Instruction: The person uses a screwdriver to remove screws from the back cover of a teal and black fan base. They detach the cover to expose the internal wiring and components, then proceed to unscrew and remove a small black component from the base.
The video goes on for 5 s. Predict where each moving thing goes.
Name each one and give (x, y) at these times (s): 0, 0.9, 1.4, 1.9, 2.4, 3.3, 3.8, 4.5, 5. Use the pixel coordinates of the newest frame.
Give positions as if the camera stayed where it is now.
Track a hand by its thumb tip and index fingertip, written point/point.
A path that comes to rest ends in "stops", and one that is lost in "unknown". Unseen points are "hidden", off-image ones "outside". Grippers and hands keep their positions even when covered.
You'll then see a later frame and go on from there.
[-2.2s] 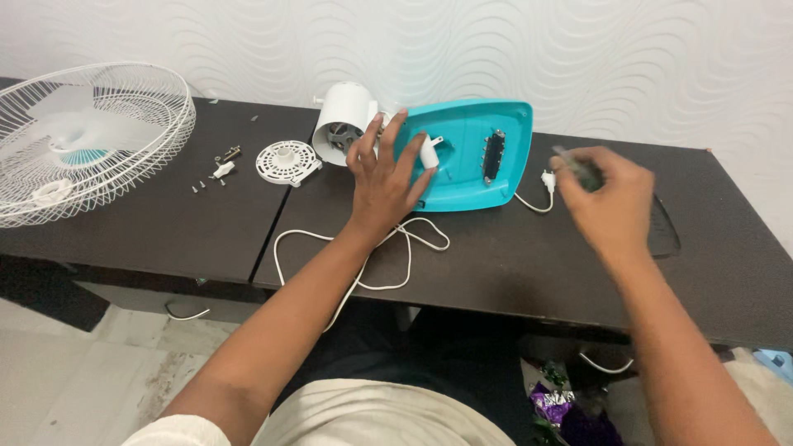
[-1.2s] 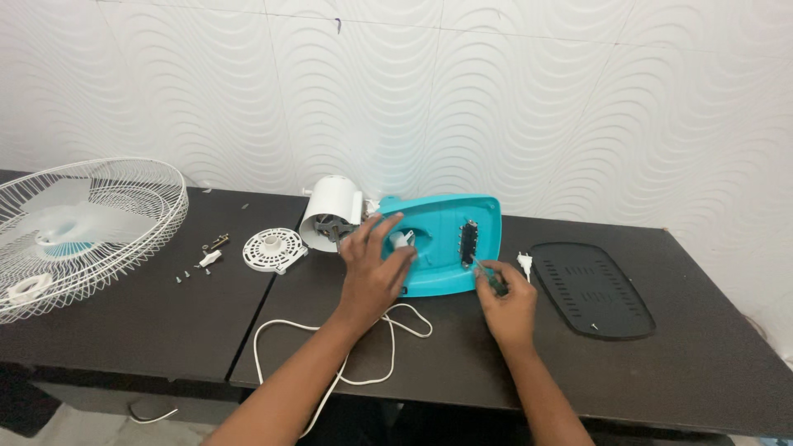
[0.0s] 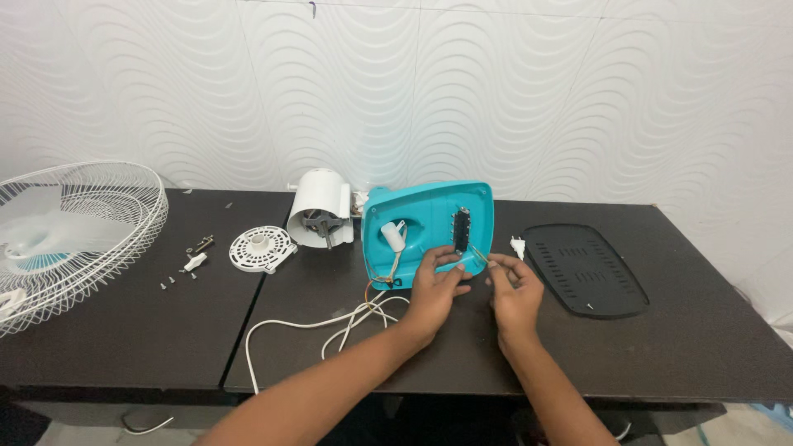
green-handled screwdriver: (493, 265) (489, 275) (486, 274) (487, 276) (485, 276) (485, 278) (482, 277) (480, 276) (476, 275)
right hand: (493, 265)/(489, 260) (485, 273)/(481, 266) (483, 272)/(480, 266) (479, 271)/(478, 266) (478, 269)/(480, 267) (479, 274)/(479, 269) (477, 275)/(476, 267) (474, 277)/(480, 272) (474, 281)/(473, 270)

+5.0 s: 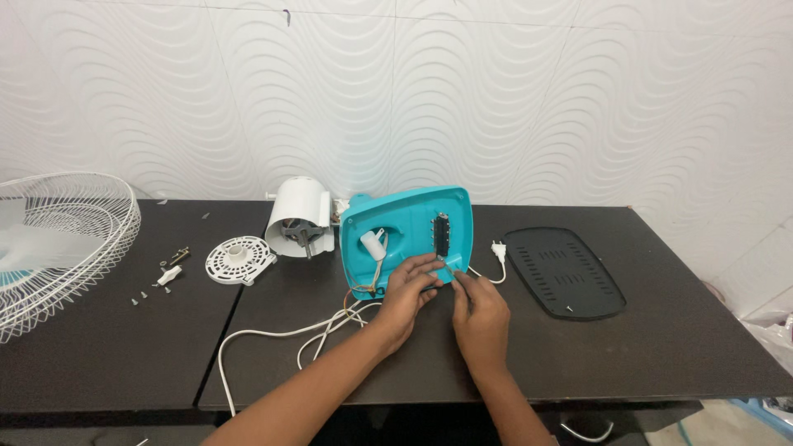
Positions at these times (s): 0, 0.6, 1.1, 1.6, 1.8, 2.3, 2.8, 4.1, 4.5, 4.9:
green-handled screwdriver: (458, 279) (460, 279) (455, 276) (461, 279) (461, 282) (454, 275) (457, 272) (451, 269) (450, 266) (450, 262)
left hand: (432, 274)/(435, 256) (432, 276)/(435, 257) (433, 281)/(436, 255) (435, 258)/(442, 238) (439, 213)/(447, 185) (454, 203)/(436, 194) (452, 217)/(438, 191) (449, 219)/(438, 190) (450, 215)/(441, 184) (450, 215)/(441, 185)
right hand: (456, 285)/(456, 274) (456, 280)/(458, 276) (455, 284)/(454, 269) (461, 279)/(462, 269) (456, 282)/(461, 277) (454, 283)/(459, 273) (456, 281)/(471, 283) (453, 273)/(464, 283) (452, 279)/(455, 267) (452, 264)/(464, 274)

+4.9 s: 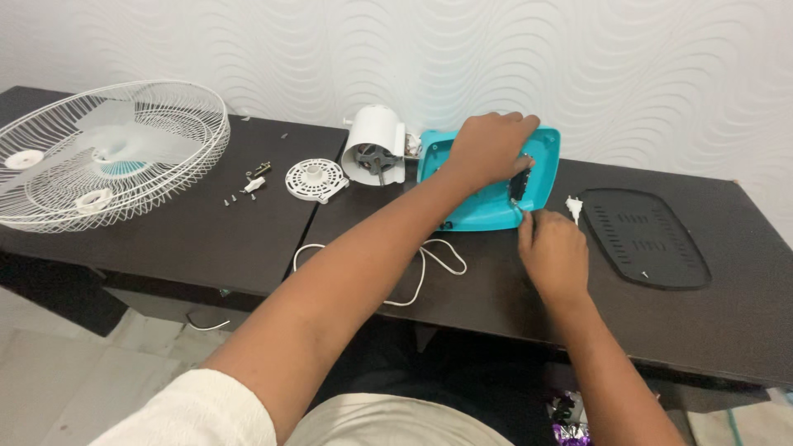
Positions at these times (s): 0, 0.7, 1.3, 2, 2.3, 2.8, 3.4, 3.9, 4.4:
right hand: (524, 215)/(535, 226) (526, 224)/(536, 225) (535, 243)/(529, 215) (528, 233)/(524, 215) (527, 231)/(532, 222) (525, 231)/(527, 221) (518, 230)/(529, 235) (521, 236)/(528, 223) (527, 232)/(531, 215)

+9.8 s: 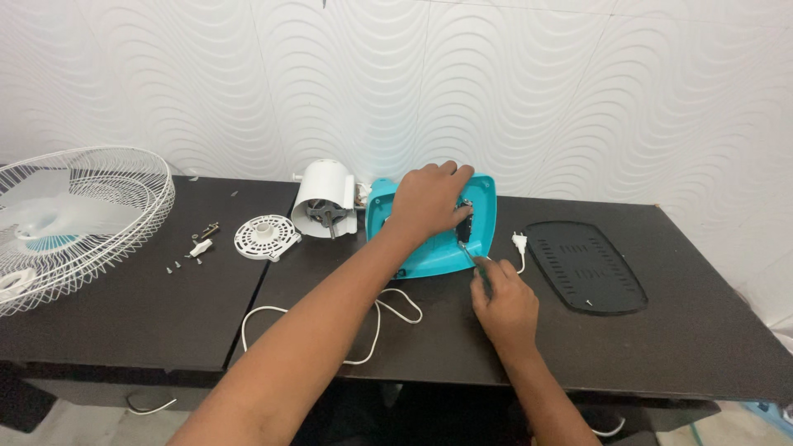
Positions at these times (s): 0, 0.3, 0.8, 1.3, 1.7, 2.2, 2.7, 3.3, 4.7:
green-handled screwdriver: (478, 266) (478, 265) (480, 265) (478, 265) (478, 265) (479, 267) (478, 266) (477, 265) (498, 267)
left hand: (468, 211)/(463, 177) (468, 210)/(465, 175) (469, 211)/(464, 176) (468, 210)/(465, 175) (468, 211)/(465, 176) (468, 211)/(464, 176) (468, 211)/(463, 177) (467, 211)/(463, 177) (471, 232)/(471, 220)
right hand: (475, 276)/(478, 259) (476, 273)/(479, 258) (479, 268)/(484, 263) (476, 272)/(481, 259) (477, 276)/(479, 259) (475, 270)/(482, 266) (479, 277)/(480, 259) (476, 275)/(480, 261) (490, 265)/(485, 253)

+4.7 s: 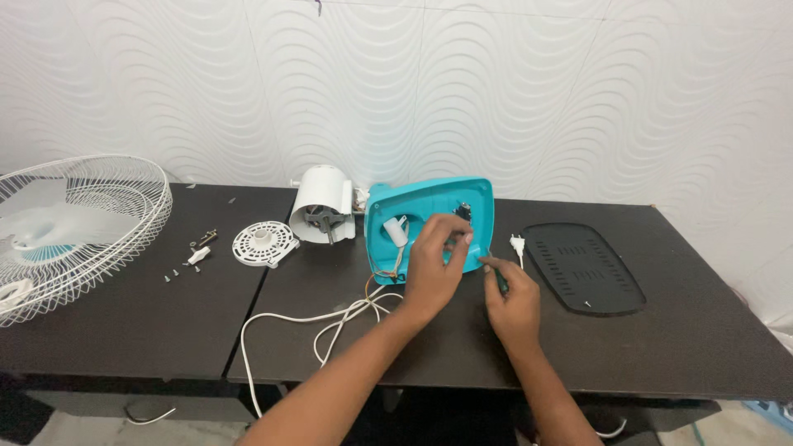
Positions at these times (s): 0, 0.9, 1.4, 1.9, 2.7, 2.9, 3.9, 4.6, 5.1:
green-handled screwdriver: (496, 270) (478, 242) (481, 249) (472, 249) (519, 252) (592, 268) (612, 278) (491, 238) (489, 235)
small silver screw: hidden (457, 251) (459, 253) (453, 254) (495, 249) (569, 272) (594, 302) stops
left hand: (468, 236)/(467, 223) (457, 275)/(447, 239) (449, 257)/(451, 254) (450, 254)/(457, 258) (461, 264)/(462, 258) (464, 276)/(462, 268) (471, 279)/(471, 272) (452, 204)/(466, 171) (438, 202)/(464, 179)
right hand: (487, 269)/(483, 257) (458, 257)/(469, 256) (461, 258)/(464, 248) (457, 258)/(455, 245) (495, 255)/(498, 247) (570, 278)/(572, 270) (593, 284)/(593, 278) (480, 232)/(482, 223) (479, 234)/(479, 220)

